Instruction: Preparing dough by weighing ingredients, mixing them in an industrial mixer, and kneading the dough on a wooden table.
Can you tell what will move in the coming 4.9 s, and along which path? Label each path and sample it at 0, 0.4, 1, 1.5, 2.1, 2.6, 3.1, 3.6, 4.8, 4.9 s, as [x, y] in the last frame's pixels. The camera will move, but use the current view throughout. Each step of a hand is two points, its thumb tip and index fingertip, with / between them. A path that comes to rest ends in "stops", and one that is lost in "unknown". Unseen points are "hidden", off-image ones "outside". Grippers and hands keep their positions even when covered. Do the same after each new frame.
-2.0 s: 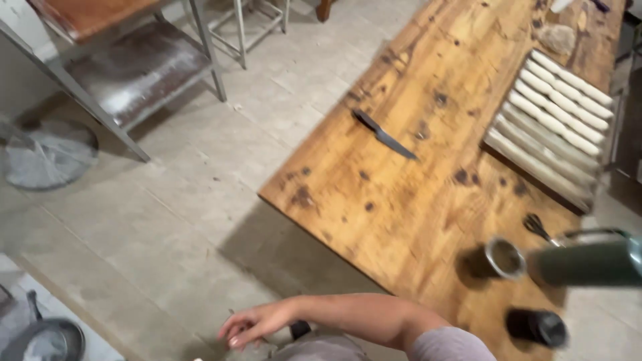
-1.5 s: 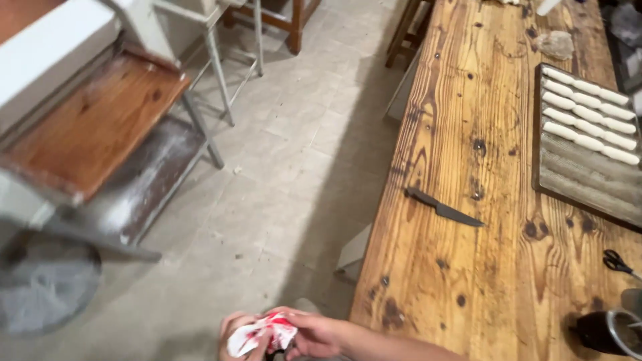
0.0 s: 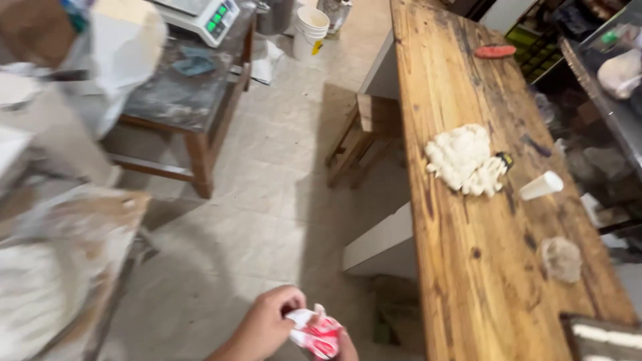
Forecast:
red and white yeast packet: [316, 333] [314, 173] [326, 44] outside outside outside outside outside outside outside
left hand: [290, 319]/[301, 311] [308, 171]/[297, 160] [316, 20]/[314, 17] outside outside [226, 14]/[214, 14] [214, 14]/[208, 12] [203, 10]/[200, 8] outside outside

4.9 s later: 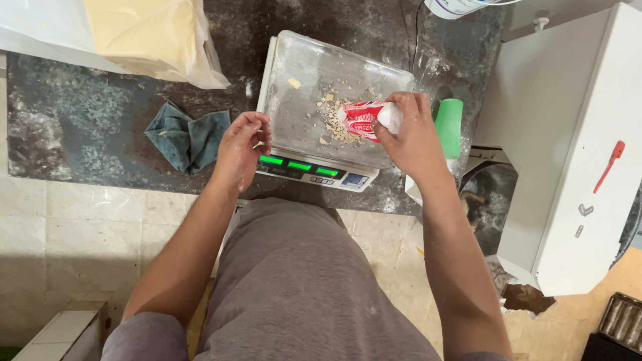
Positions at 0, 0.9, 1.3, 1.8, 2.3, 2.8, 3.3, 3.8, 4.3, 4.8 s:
red and white yeast packet: [368, 117] [356, 129] [362, 122] [354, 122] [356, 114] [361, 108] [364, 111] [366, 104] [400, 177] [392, 267]
left hand: [259, 124]/[266, 121] [297, 131]/[302, 123] [351, 112]/[357, 106] [347, 110]/[352, 99] [349, 110]/[354, 109] [349, 102]/[352, 103] [350, 99]/[351, 101] [365, 118]/[370, 121] [367, 204]/[379, 199] [373, 240]/[376, 233]
right hand: [376, 127]/[389, 102] [375, 143]/[379, 117] [371, 140]/[385, 103] [367, 123]/[372, 124] [369, 114]/[370, 117] [374, 109]/[376, 117] [376, 108]/[379, 116] [381, 128]/[383, 123] [383, 179]/[380, 181] [401, 260]/[401, 263]

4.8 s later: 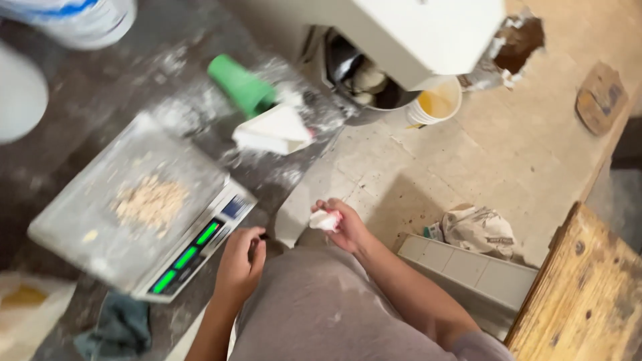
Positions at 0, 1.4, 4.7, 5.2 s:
metal scale tray: [130, 204] hidden [174, 153] [283, 152]
pile of crumbled yeast: [150, 203] [150, 203] [150, 203] [302, 144]
left hand: [262, 242]/[265, 230] [529, 111]/[523, 110] unknown
right hand: [324, 206]/[328, 207] [527, 203]/[515, 206] [223, 118]/[232, 112] [332, 114]/[330, 118]

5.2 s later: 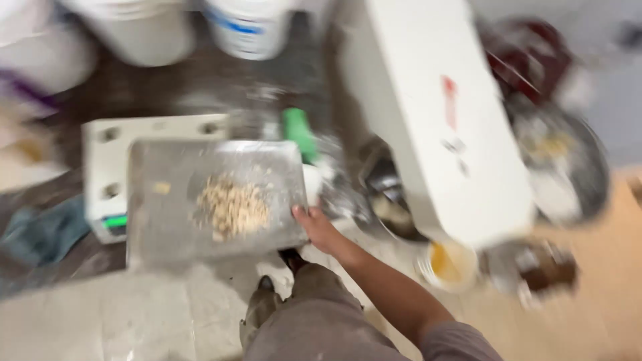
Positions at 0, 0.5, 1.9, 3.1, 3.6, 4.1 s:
metal scale tray: [218, 203] [365, 303] outside [625, 193] [629, 189] [567, 236]
pile of crumbled yeast: [233, 207] [370, 317] outside [586, 191] [586, 191] hidden
right hand: [275, 202]/[287, 208] [414, 360]/[399, 356] outside outside/[641, 217] outside [623, 269]/[618, 262]

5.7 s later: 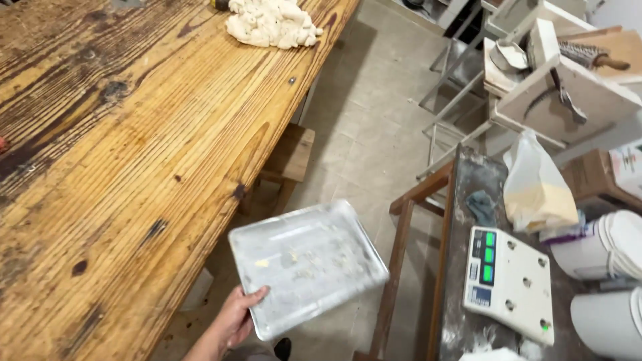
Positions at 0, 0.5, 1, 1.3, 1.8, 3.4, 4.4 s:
metal scale tray: [307, 267] [205, 146] [155, 134] [164, 116] [165, 116] hidden hidden
left hand: [268, 292]/[273, 279] [197, 177]/[203, 178] [175, 165]/[171, 169] [192, 145]/[172, 150] [191, 139]/[171, 154] [203, 149]/[171, 179] [141, 291]/[161, 271]

